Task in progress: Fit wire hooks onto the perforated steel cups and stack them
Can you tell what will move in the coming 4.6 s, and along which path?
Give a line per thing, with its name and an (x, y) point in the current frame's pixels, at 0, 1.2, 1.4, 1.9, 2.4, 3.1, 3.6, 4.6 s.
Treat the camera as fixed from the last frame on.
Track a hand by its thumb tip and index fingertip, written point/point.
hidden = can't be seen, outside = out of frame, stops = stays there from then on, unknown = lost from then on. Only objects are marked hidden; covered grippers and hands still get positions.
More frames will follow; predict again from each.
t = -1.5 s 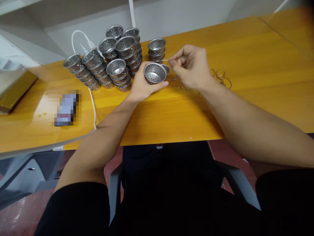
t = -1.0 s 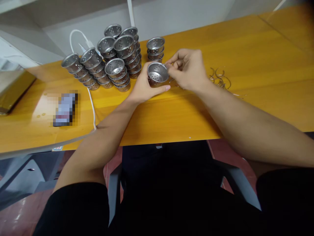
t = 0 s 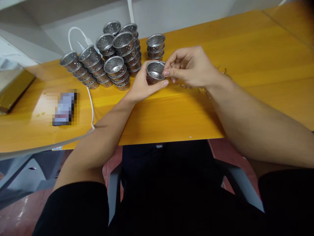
perforated steel cup: (156, 72) (153, 69) (152, 69) (152, 68) (159, 59) (157, 65) (160, 62) (160, 62)
perforated steel cup: (156, 42) (156, 42) (156, 42) (156, 42) (156, 42) (156, 42) (156, 42) (161, 31)
left hand: (164, 84)/(159, 64) (162, 81)/(156, 61) (160, 81)/(155, 58) (160, 79)/(154, 50) (160, 76)/(150, 51) (158, 79)/(154, 58) (158, 82)/(147, 59) (158, 83)/(148, 61)
right hand: (168, 77)/(166, 73) (160, 69)/(162, 68) (159, 76)/(161, 72) (158, 80)/(158, 74) (162, 65)/(165, 65) (157, 74)/(159, 69) (171, 50)/(170, 42) (155, 43)/(165, 37)

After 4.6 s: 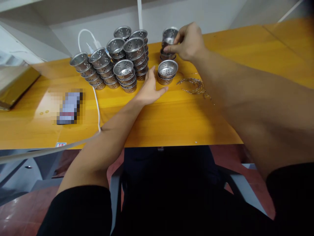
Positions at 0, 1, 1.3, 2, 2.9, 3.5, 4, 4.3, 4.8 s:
perforated steel cup: (170, 37) (160, 66) (159, 65) (159, 66) (169, 75) (176, 86) (172, 83) (172, 84) (168, 74)
curved wire hook: hidden hidden (186, 79) (191, 75) (190, 56) (185, 59) (179, 61) (178, 69) (185, 58)
left hand: (163, 87)/(155, 65) (168, 75)/(152, 44) (164, 75)/(151, 47) (162, 77)/(150, 51) (175, 90)/(170, 62) (181, 98)/(179, 77) (175, 93)/(174, 72) (172, 96)/(175, 76) (175, 86)/(168, 61)
right hand: (163, 48)/(173, 44) (191, 63)/(193, 64) (190, 80)/(189, 79) (193, 76)/(190, 75) (194, 45)/(192, 51) (187, 51)/(190, 56) (182, 58)/(177, 51) (175, 73)/(170, 76) (177, 62)/(179, 60)

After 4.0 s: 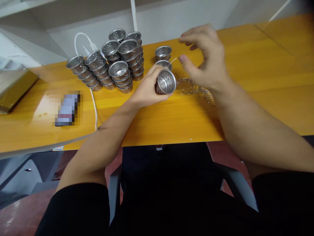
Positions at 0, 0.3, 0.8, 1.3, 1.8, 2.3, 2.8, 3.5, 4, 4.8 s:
perforated steel cup: (166, 83) (167, 84) (162, 74) (159, 71) (162, 75) (164, 75) (164, 75) (160, 74) (162, 76) (158, 74)
curved wire hook: (173, 62) (172, 69) (178, 59) (185, 50) (166, 62) (167, 66) (168, 66) (167, 71) (167, 75) (169, 69)
left hand: (170, 92)/(168, 72) (168, 95)/(170, 75) (170, 86)/(162, 62) (166, 83)/(156, 54) (165, 89)/(159, 61) (168, 91)/(161, 61) (169, 91)/(161, 65) (163, 85)/(161, 67) (165, 87)/(163, 66) (163, 81)/(158, 60)
right hand: (173, 59)/(170, 52) (169, 73)/(165, 76) (170, 63)/(173, 61) (176, 53)/(177, 54) (161, 68)/(164, 68) (167, 71)/(164, 71) (160, 68)/(163, 70) (168, 76)/(164, 73) (163, 82)/(171, 77) (163, 74)/(165, 71)

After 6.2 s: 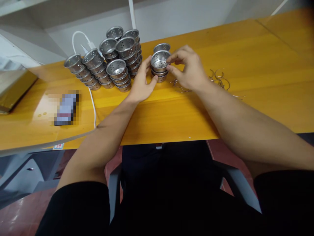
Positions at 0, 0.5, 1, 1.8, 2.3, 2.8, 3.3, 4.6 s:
perforated steel cup: (160, 73) (160, 73) (160, 73) (160, 73) (162, 71) (164, 68) (161, 57) (161, 57)
perforated steel cup: (161, 62) (158, 62) (158, 58) (158, 58) (158, 58) (162, 59) (163, 50) (163, 50)
perforated steel cup: (162, 47) (162, 47) (162, 47) (184, 41) (160, 64) (150, 63) (152, 69) (155, 73)
left hand: (156, 74)/(152, 54) (157, 76)/(148, 54) (157, 77)/(142, 56) (158, 78)/(143, 57) (166, 81)/(152, 44) (158, 72)/(135, 42) (157, 78)/(148, 56) (161, 86)/(154, 67)
right hand: (163, 69)/(165, 65) (165, 72)/(163, 56) (167, 60)/(170, 47) (179, 55)/(189, 48) (165, 88)/(165, 52) (157, 91)/(158, 85) (183, 72)/(181, 70) (185, 82)/(189, 83)

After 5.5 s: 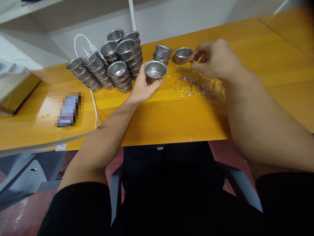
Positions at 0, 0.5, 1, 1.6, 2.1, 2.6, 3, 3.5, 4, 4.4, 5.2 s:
perforated steel cup: (155, 71) (157, 75) (159, 76) (161, 77) (157, 77) (160, 76) (159, 77) (156, 76) (155, 76) (157, 77) (158, 72)
curved wire hook: (189, 62) (181, 61) (166, 65) (167, 68) (166, 74) (166, 76) (165, 77) (165, 74) (164, 76) hidden hidden
left hand: (161, 82)/(154, 63) (162, 85)/(156, 66) (164, 89)/(158, 66) (169, 91)/(159, 68) (164, 86)/(161, 71) (167, 88)/(162, 69) (166, 89)/(161, 69) (165, 84)/(157, 69) (163, 85)/(155, 68) (162, 89)/(157, 68) (160, 84)/(146, 64)
right hand: (193, 65)/(186, 64) (178, 60)/(177, 61) (166, 67)/(165, 69) (167, 73)/(160, 69) (167, 81)/(167, 77) (167, 83)/(170, 77) (168, 85)/(169, 79) (160, 84)/(164, 74) (161, 88)/(160, 81) (160, 89)/(159, 84) (157, 81)/(160, 78)

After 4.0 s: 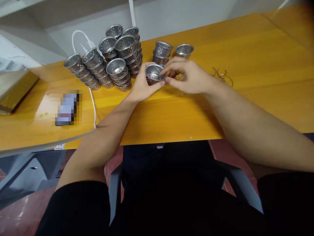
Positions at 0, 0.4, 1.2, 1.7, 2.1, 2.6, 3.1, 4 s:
perforated steel cup: (184, 52) (184, 52) (184, 52) (184, 52) (184, 52) (188, 48) (157, 69) (156, 70)
left hand: (163, 83)/(155, 65) (162, 87)/(157, 66) (160, 82)/(146, 61) (157, 82)/(146, 63) (158, 82)/(147, 62) (158, 82)/(147, 62) (165, 80)/(154, 50) (165, 78)/(151, 49)
right hand: (160, 86)/(159, 79) (160, 87)/(158, 82) (157, 79)/(159, 76) (175, 75)/(171, 76) (188, 68)/(185, 67) (186, 59)/(183, 56) (164, 77)/(157, 76) (190, 82)/(193, 80)

